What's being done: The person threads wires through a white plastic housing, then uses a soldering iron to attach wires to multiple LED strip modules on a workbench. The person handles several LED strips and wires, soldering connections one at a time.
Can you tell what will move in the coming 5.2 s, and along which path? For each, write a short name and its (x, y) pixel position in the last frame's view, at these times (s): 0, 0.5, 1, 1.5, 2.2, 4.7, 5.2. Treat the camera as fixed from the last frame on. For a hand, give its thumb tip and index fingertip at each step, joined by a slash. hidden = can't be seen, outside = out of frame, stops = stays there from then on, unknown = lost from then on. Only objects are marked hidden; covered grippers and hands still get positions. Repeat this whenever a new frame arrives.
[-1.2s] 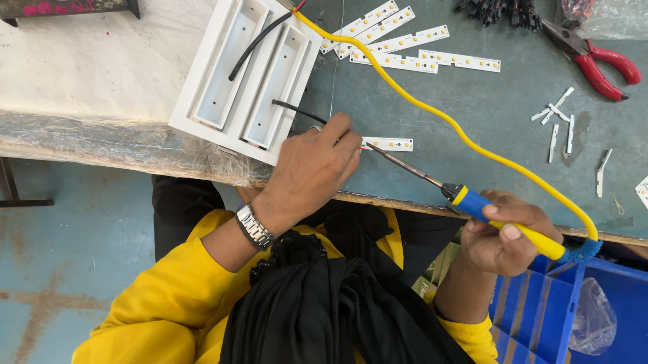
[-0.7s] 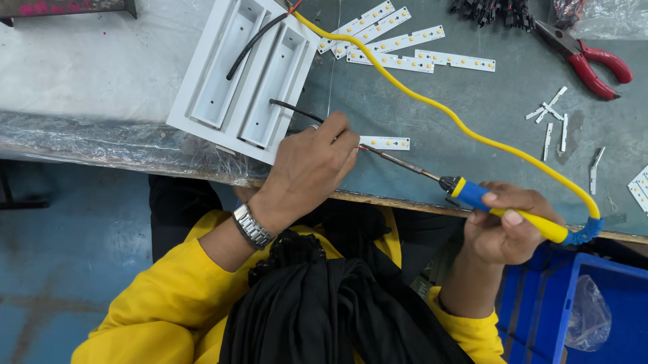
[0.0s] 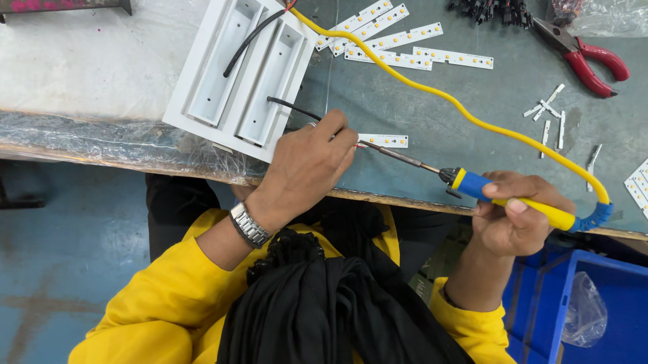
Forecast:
yellow and blue soldering iron: (470, 183) (465, 195) (469, 183) (468, 179) (472, 180) (452, 111) (468, 138)
black sleeved wire: (307, 113) (307, 114) (307, 114) (305, 114) (304, 115) (277, 101) (277, 101)
left hand: (354, 151)/(346, 145) (354, 151)/(347, 145) (352, 152)/(347, 146) (346, 152)/(344, 146) (332, 155)/(343, 143) outside (305, 155)/(317, 128)
right hand: (523, 208)/(522, 195) (511, 221)/(489, 202) (520, 209)/(512, 198) (522, 204)/(507, 192) (529, 207)/(509, 194) (484, 155)/(479, 114) (505, 196)/(494, 149)

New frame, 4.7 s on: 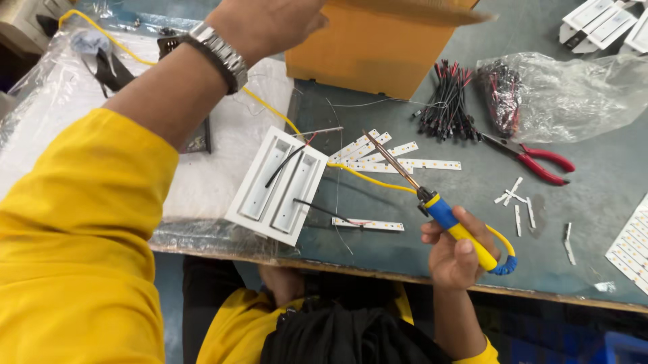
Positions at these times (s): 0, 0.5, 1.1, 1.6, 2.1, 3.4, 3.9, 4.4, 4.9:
yellow and blue soldering iron: (438, 209) (454, 230) (427, 220) (397, 221) (395, 227) (398, 208) (398, 209) (398, 208) (431, 220)
white LED strip: (369, 224) (369, 224) (369, 224) (348, 248) (349, 252) (351, 251) (353, 249) (349, 250) (343, 251)
black sleeved wire: (325, 210) (325, 210) (309, 217) (309, 219) (313, 218) (307, 219) stops
left hand: (330, 21)/(309, 9) (326, 249)/(335, 229) (345, 244)/(349, 227) (334, 254)/(341, 247) (337, 249)/(346, 242) (344, 257)/(345, 253) (342, 253)/(339, 251) (340, 256)/(341, 252) (337, 261)/(342, 246)
right hand: (470, 244)/(461, 210) (493, 278)/(477, 238) (424, 275)/(427, 247) (378, 256)/(385, 246) (361, 273)/(377, 255) (361, 255)/(381, 231) (359, 252)/(379, 229) (360, 254)/(379, 230) (462, 261)/(458, 221)

